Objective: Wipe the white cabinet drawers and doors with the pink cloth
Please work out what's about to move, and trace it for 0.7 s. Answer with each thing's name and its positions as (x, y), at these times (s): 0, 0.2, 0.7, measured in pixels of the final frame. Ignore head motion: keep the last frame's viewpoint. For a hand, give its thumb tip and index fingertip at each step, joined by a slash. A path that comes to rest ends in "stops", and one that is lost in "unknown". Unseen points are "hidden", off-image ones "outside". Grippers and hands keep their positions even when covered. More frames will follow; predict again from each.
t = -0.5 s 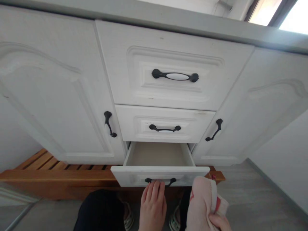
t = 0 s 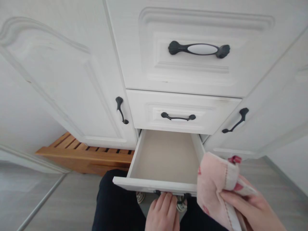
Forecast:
white drawer with black handle: (166, 168) (166, 182) (164, 178)
left hand: (178, 213)/(176, 197) (179, 225)/(178, 208) (172, 217)/(178, 208)

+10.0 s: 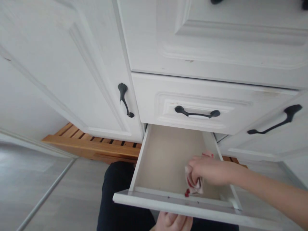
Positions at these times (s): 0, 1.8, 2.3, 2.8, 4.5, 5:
pink cloth: (195, 178) (301, 228) (230, 215) (163, 199) (144, 130) (147, 138)
white drawer with black handle: (176, 180) (180, 181) (182, 175) (185, 153) (179, 140) (179, 140)
left hand: (186, 213)/(190, 215) (185, 222)/(189, 216) (183, 215)/(188, 206) (182, 174)/(185, 164) (158, 195)/(160, 191) (160, 195)/(159, 192)
right hand: (195, 175)/(192, 182) (292, 227)/outside (217, 220)/(216, 201) (169, 204)/(163, 191) (142, 137)/(133, 132) (144, 145)/(136, 141)

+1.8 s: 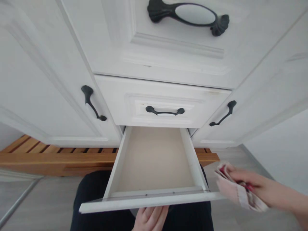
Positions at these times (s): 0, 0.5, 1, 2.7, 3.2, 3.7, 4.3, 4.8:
pink cloth: (237, 191) (195, 196) (136, 197) (119, 133) (124, 141) (120, 139) (174, 134) (188, 139)
white drawer with black handle: (154, 176) (157, 171) (160, 150) (154, 139) stops
left hand: (162, 215)/(166, 208) (162, 209)/(166, 199) (161, 171)/(164, 160) (142, 198)/(143, 193) (144, 198)/(142, 195) (147, 202)/(147, 196) (143, 200)/(143, 196) (147, 205)/(146, 200)
right hand: (232, 191)/(236, 198) (187, 203)/(184, 187) (143, 200)/(136, 189) (117, 140)/(106, 137) (121, 148)/(112, 146) (110, 151)/(103, 150) (177, 139)/(166, 137) (187, 143)/(180, 139)

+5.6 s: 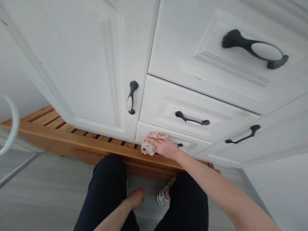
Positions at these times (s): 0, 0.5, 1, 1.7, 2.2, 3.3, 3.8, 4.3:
pink cloth: (152, 142) (188, 153) (150, 142) (143, 149) (134, 140) (191, 154) (151, 153) (159, 151)
right hand: (153, 146)/(146, 143) (191, 156)/(184, 152) (150, 147)/(147, 137) (141, 151)/(138, 148) (135, 144)/(128, 138) (192, 155)/(189, 151) (150, 156)/(146, 149) (160, 153)/(155, 149)

